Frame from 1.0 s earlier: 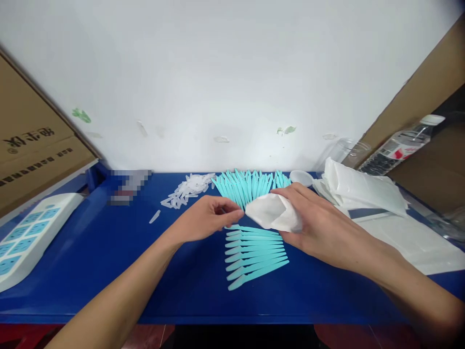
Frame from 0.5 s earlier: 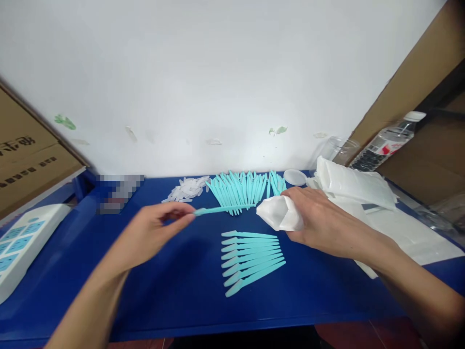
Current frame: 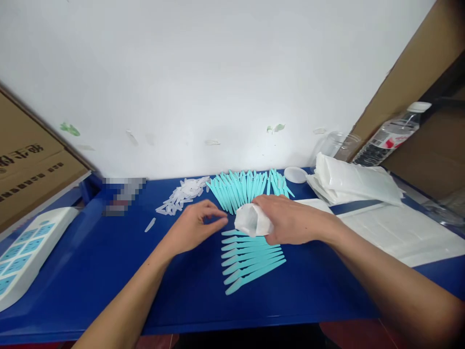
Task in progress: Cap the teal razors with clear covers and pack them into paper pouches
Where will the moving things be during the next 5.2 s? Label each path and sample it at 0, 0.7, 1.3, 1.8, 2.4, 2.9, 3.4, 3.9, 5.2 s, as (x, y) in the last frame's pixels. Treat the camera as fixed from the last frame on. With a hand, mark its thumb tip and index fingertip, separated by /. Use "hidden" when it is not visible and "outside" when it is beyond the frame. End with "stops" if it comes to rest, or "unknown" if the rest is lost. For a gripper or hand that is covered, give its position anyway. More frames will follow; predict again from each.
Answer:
teal razor: (240, 234) (214, 219) hidden hidden hidden hidden hidden hidden hidden
teal razor: (250, 239) (250, 239) (252, 239) (206, 225) hidden hidden hidden hidden hidden
teal razor: (251, 244) (251, 244) (251, 244) (251, 244) (251, 244) (217, 230) hidden hidden hidden
teal razor: (251, 250) (251, 250) (251, 250) (251, 250) (251, 250) (251, 250) (251, 250) (241, 240) hidden
teal razor: (251, 256) (251, 256) (251, 256) (251, 256) (251, 256) (251, 256) (251, 256) (251, 256) (202, 228)
left hand: (233, 220)/(235, 218) (186, 229)/(184, 231) (230, 233)/(232, 231) (183, 233)/(181, 228) (226, 244)/(230, 242) (193, 241)/(196, 236) (228, 233)/(233, 226) (217, 244)/(219, 243) (173, 240)/(171, 235)
right hand: (272, 235)/(261, 220) (265, 227)/(255, 211) (264, 230)/(253, 214) (265, 230)/(255, 213) (265, 232)/(252, 213) (266, 232)/(254, 214) (262, 236)/(248, 211) (266, 233)/(254, 213) (265, 237)/(247, 210)

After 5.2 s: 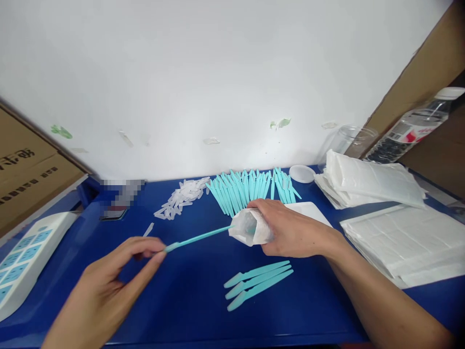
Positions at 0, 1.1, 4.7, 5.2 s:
white paper pouch: (260, 225) (259, 228) (354, 173) (365, 172)
right hand: (268, 246)/(248, 215) (268, 250)/(245, 213) (356, 175)/(352, 153) (272, 203)/(267, 194)

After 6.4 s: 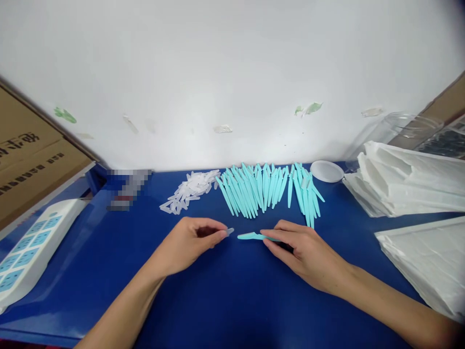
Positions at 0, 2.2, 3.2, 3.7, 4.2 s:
teal razor: (266, 238) (271, 253) stops
teal razor: hidden hidden (269, 217) (268, 218) (271, 234)
clear razor cover: (227, 232) (245, 253) stops
clear razor cover: hidden (172, 203) (227, 204) (240, 214) (249, 232)
left hand: (225, 234)/(226, 233) (172, 207)/(167, 205) (231, 207)/(230, 201) (238, 208)/(231, 212) (250, 231)/(245, 237)
right hand: (268, 242)/(259, 243) (237, 183)/(236, 191) (270, 218)/(273, 230) (272, 221)/(278, 230) (271, 230)/(270, 241)

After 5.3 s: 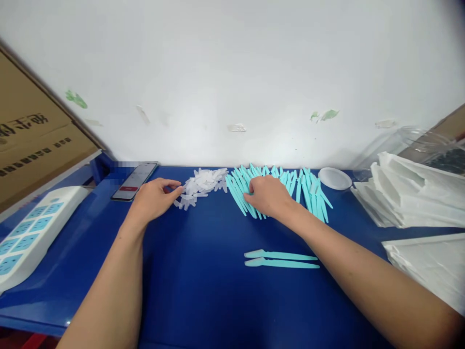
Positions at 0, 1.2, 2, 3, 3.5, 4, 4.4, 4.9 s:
teal razor: hidden (282, 225) (281, 246) (280, 253) stops
teal razor: hidden hidden hidden (264, 187) (281, 225) (281, 227) (283, 231) (280, 248)
clear razor cover: (182, 188) (246, 222) (258, 241) (255, 254) stops
clear razor cover: hidden hidden hidden (183, 192) (245, 214) (240, 214) (259, 227) (256, 248)
left hand: (185, 189)/(181, 188) (246, 222)/(244, 224) (259, 242)/(260, 247) (185, 192)/(181, 195) (245, 215)/(243, 214) (243, 214)/(239, 213) (262, 227)/(259, 228) (258, 237)/(259, 239)
right hand: (248, 193)/(253, 195) (290, 226)/(293, 238) (280, 244)/(284, 256) (266, 193)/(269, 201) (288, 228)/(287, 235) (289, 229)/(287, 237) (285, 229)/(284, 240) (283, 242)/(287, 252)

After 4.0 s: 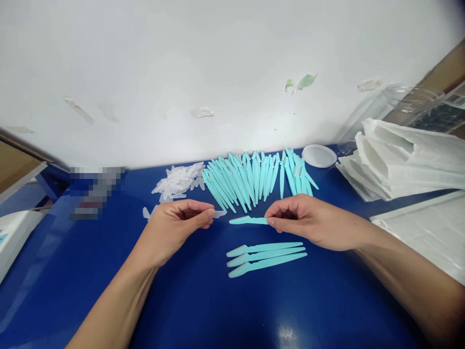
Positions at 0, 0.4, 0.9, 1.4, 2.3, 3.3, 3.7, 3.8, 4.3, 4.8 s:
teal razor: (267, 263) (267, 263) (267, 263) (267, 263) (267, 263) (267, 263) (267, 263) (267, 263) (267, 274) (269, 280)
teal razor: (267, 254) (267, 254) (267, 254) (267, 254) (267, 254) (267, 254) (267, 254) (267, 254) (266, 265) (266, 266)
teal razor: (265, 247) (265, 247) (265, 247) (265, 247) (265, 247) (265, 247) (265, 247) (265, 247) (265, 256) (265, 257)
teal razor: (264, 221) (266, 224) (265, 244) (263, 244) (263, 244) (263, 244) (263, 244) (263, 244) (265, 250) (264, 250)
teal razor: hidden hidden hidden hidden (262, 206) (257, 215) (264, 236) (265, 236) (265, 243) (263, 243)
clear razor cover: (238, 270) (238, 270) (238, 270) (238, 270) (238, 270) (238, 270) (238, 270) (238, 270) (237, 284) (238, 289)
clear razor cover: (236, 261) (236, 261) (236, 261) (236, 261) (236, 261) (236, 261) (236, 261) (236, 261) (240, 270) (237, 274)
clear razor cover: (236, 251) (236, 251) (236, 251) (236, 251) (236, 251) (236, 251) (236, 251) (236, 251) (237, 261) (239, 261)
clear razor cover: (219, 213) (240, 225) (240, 248) (236, 250) stops
clear razor cover: hidden hidden hidden hidden (161, 200) (226, 215) (241, 236) (241, 238) (237, 246) (234, 244)
left hand: (217, 215)/(215, 213) (241, 226)/(239, 227) (236, 240)/(239, 240) (160, 193)/(158, 193) (164, 201)/(162, 202) (224, 214)/(220, 217) (240, 238)/(244, 242) (241, 241)/(243, 242) (243, 276)/(250, 250) (245, 260)/(250, 242)
right hand: (269, 225)/(269, 233) (265, 225)/(267, 237) (265, 240)/(271, 248) (241, 185)/(246, 186) (258, 209)/(262, 214) (258, 216)/(252, 220) (265, 234)/(258, 238) (266, 237)/(258, 234) (282, 268)/(272, 255) (273, 256)/(265, 248)

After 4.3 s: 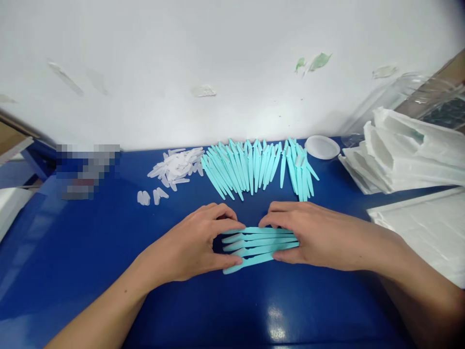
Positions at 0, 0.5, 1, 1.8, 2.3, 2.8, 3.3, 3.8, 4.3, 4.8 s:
teal razor: hidden hidden hidden hidden hidden (255, 169) (268, 191) (259, 200) (257, 208) (257, 222)
clear razor cover: hidden hidden hidden hidden hidden hidden (183, 183) (212, 192) (225, 209) (236, 221)
left hand: (238, 260)/(246, 236) (241, 245)/(247, 228) (233, 229)/(237, 215) (145, 159)/(144, 164) (149, 163)/(148, 168) (161, 168)/(160, 171) (181, 185)/(185, 183) (210, 197)/(213, 195) (224, 209)/(227, 210) (234, 219)/(239, 224)
right hand: (277, 254)/(268, 242) (270, 242)/(261, 234) (270, 225)/(267, 218) (242, 171)/(246, 175) (245, 167)/(255, 175) (248, 169)/(253, 172) (260, 188)/(269, 192) (261, 202)/(264, 214) (256, 211)/(260, 222) (256, 221)/(254, 229)

